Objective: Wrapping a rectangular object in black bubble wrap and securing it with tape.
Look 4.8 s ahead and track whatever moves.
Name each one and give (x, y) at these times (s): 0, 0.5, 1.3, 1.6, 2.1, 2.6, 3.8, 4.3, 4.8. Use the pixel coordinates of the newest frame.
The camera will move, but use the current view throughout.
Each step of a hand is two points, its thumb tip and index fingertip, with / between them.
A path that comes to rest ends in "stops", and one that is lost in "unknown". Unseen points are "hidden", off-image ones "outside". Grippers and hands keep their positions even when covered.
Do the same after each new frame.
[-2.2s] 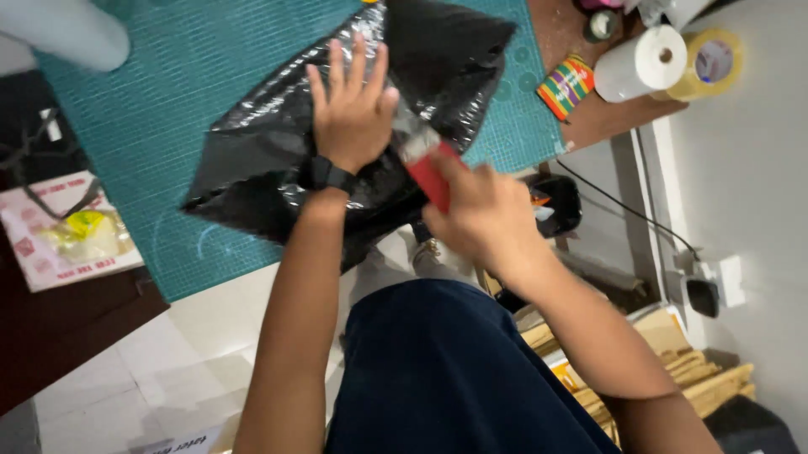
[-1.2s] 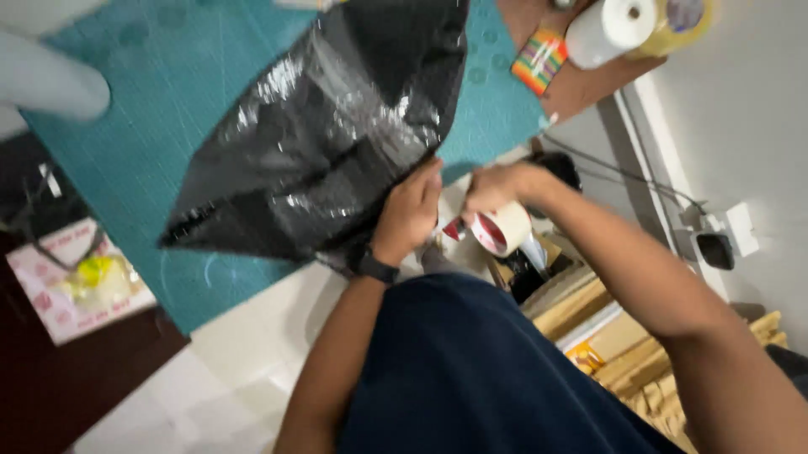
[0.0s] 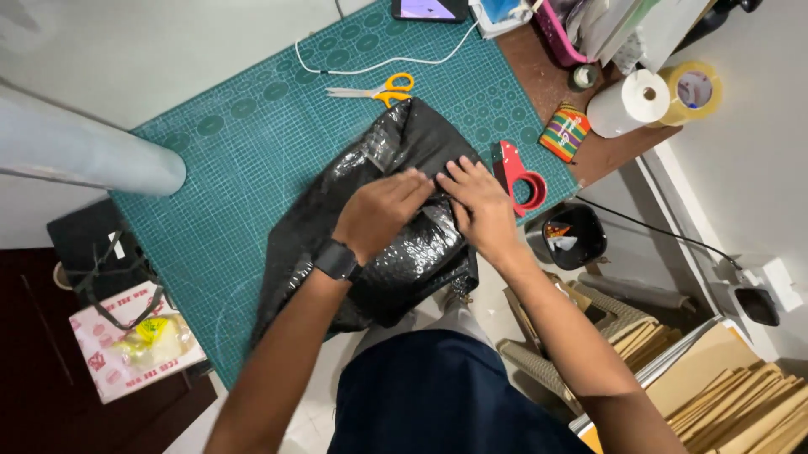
package in black bubble wrap: (372, 221) (372, 223) (357, 227) (369, 217) (375, 217) (375, 230) (381, 218) (384, 218) (376, 228)
red tape dispenser: (520, 180) (520, 180) (520, 180) (520, 180) (514, 166) (345, 149) (413, 221) (440, 240) (489, 285)
left hand: (421, 202)/(431, 182) (401, 201)/(415, 192) (413, 223)/(405, 195) (413, 230)/(403, 195) (406, 232)/(402, 200) (393, 232)/(392, 211) (386, 224)/(392, 219) (415, 152)/(406, 118) (468, 237)/(466, 224)
right hand: (448, 197)/(440, 169) (441, 204)/(423, 194) (340, 138)/(355, 134) (460, 98)/(459, 93) (528, 192)/(529, 168) (377, 149)/(370, 113) (425, 251)/(423, 213) (448, 277)/(448, 241) (491, 314)/(497, 282)

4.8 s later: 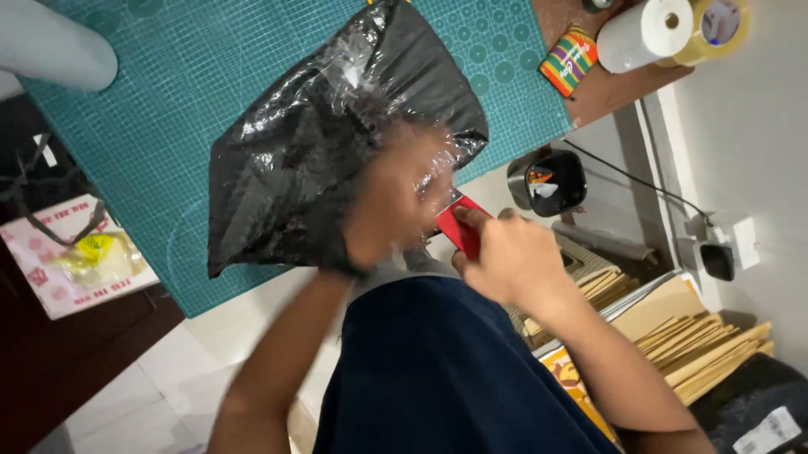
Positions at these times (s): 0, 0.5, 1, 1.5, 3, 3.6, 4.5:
package in black bubble wrap: (341, 151) (343, 145) (355, 140) (355, 140) (355, 140) (355, 140) (380, 133)
red tape dispenser: (462, 224) (492, 256) (465, 211) (488, 175) (518, 220) (522, 192) (521, 214)
left hand: (443, 167)/(442, 152) (450, 205)/(448, 184) (418, 151)/(415, 163) (342, 5)/(340, 12) (472, 178)/(472, 181) outside outside
right hand: (460, 255)/(471, 222) (505, 295)/(498, 246) (454, 257)/(461, 208) (468, 230)/(476, 178) (512, 266)/(517, 217) (507, 232)/(525, 180) (518, 246)/(523, 202)

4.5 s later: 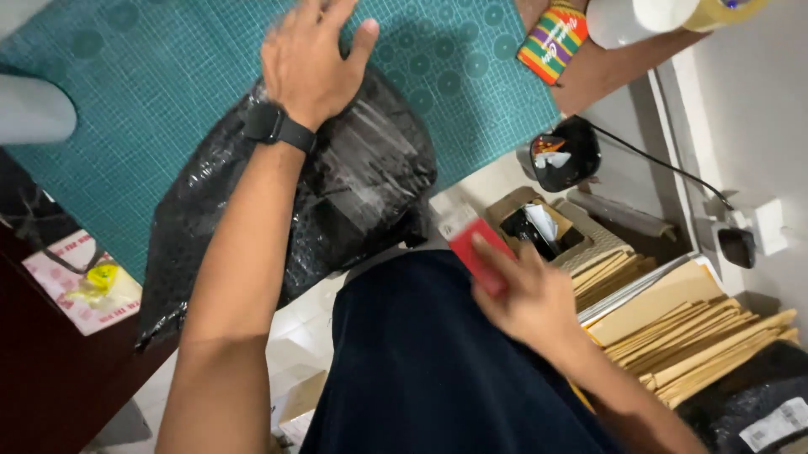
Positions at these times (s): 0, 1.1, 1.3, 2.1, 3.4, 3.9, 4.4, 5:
package in black bubble wrap: (316, 189) (287, 196) (289, 189) (272, 144) (264, 109) (265, 98) (260, 103) (267, 115)
red tape dispenser: (480, 250) (469, 105) stops
left hand: (376, 34)/outside (155, 136)/(188, 138) (161, 169)/(193, 168) (317, 296)/(306, 266) (263, 169)/(247, 164) (262, 155)/(248, 153) (253, 144)/(241, 145) (223, 209)/(192, 198)
right hand: (476, 286)/(481, 239) (459, 166)/(464, 130) (400, 157)/(436, 110) (335, 306)/(318, 268) (255, 165)/(255, 152) (248, 138)/(251, 130) (241, 134)/(250, 121) (245, 140)/(228, 90)

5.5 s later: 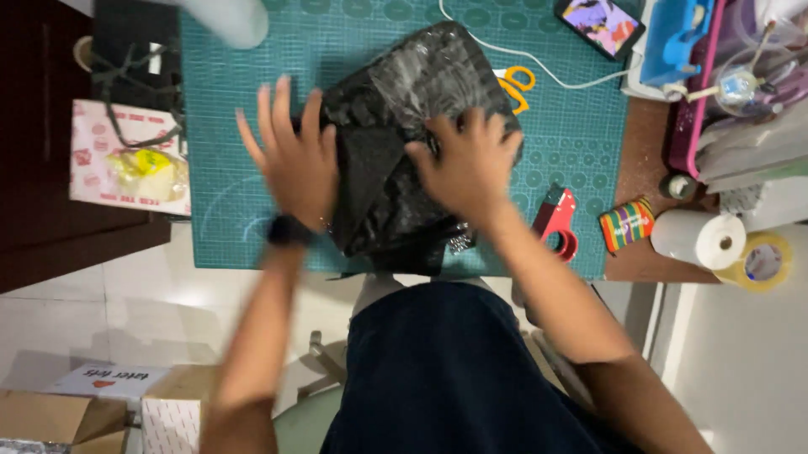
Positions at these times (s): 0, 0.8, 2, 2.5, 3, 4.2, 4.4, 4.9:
package in black bubble wrap: (410, 141) (405, 166) (364, 170) (400, 170) (417, 165) (405, 167) (416, 169) (409, 172)
red tape dispenser: (557, 224) (552, 219) (387, 176) (437, 255) (480, 301) (410, 270) (412, 265) (438, 288)
left hand: (338, 131)/(316, 102) (384, 186)/(382, 151) (370, 192)/(373, 156) (401, 187)/(425, 158) (445, 256)/(459, 234) (365, 76)/(346, 34) (400, 86)/(397, 53) (438, 257)/(452, 236)
right hand: (416, 148)/(435, 130) (529, 234)/(562, 230) (384, 195)/(400, 168) (428, 291)/(443, 242) (460, 294)/(468, 284) (398, 300)/(417, 250) (403, 298)/(422, 249) (417, 299)/(435, 277)

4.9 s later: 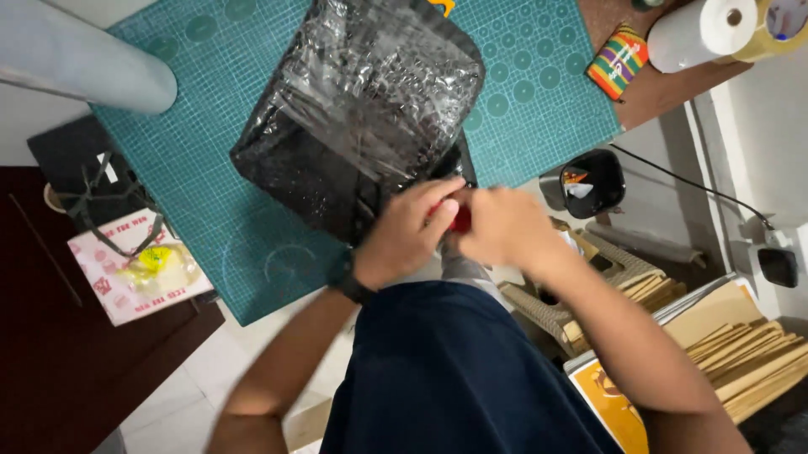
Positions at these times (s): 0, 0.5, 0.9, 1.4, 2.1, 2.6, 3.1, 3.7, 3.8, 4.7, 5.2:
package in black bubble wrap: (362, 113) (350, 120) (350, 120) (350, 120) (380, 143) (364, 134) (356, 131) (356, 131) (356, 131) (364, 146) (362, 127)
red tape dispenser: (460, 217) (442, 272) (352, 226) (407, 222) (460, 249) (465, 262) (369, 266) (366, 248) (387, 252) (430, 256) (480, 267)
left hand: (440, 185)/(444, 159) (392, 237)/(399, 234) (306, 168)/(315, 183) (257, 81)/(258, 79) (377, 146)/(372, 138) (428, 226)/(425, 199) (328, 217)/(341, 226) (229, 150)/(249, 152) (229, 108)/(239, 123) (391, 197)/(392, 157) (412, 226)/(426, 198)
right hand: (446, 238)/(453, 210) (458, 301)/(438, 265) (375, 265)/(348, 217) (421, 259)/(408, 206) (464, 285)/(458, 232) (476, 297)/(478, 260) (392, 297)/(366, 256) (383, 283)/(363, 232) (399, 285)/(384, 233) (432, 284)/(435, 247) (481, 285)/(479, 254)

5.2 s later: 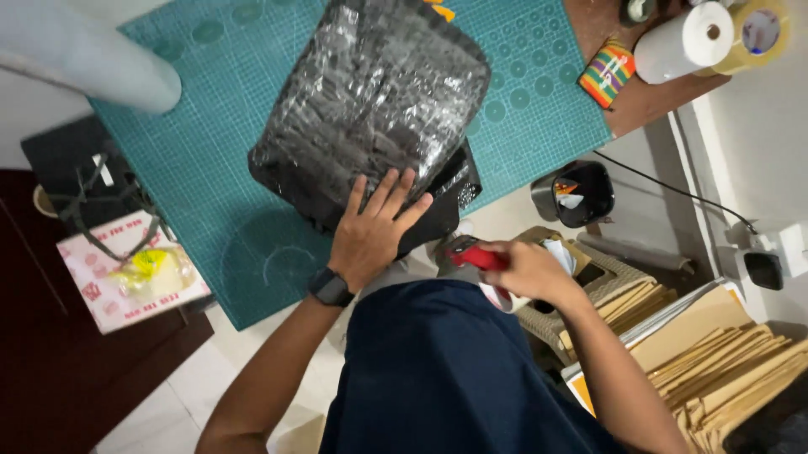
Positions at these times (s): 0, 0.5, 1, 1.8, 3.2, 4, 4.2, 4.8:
package in black bubble wrap: (370, 120) (383, 91) (367, 131) (379, 127) (344, 108) (369, 131) (378, 138) (384, 134)
red tape dispenser: (482, 261) (559, 83) stops
left hand: (417, 219)/(431, 191) (396, 127)/(375, 85) (261, 187)/(273, 183) (255, 232)/(230, 199) outside (379, 124)/(379, 122) (388, 124)/(386, 94) (408, 127)/(402, 108)
right hand: (484, 278)/(481, 250) (544, 112)/(541, 82) outside/(435, 15) outside/(464, 7) outside (415, 101)/(418, 105) (414, 119)/(407, 122) (471, 195)/(429, 134)

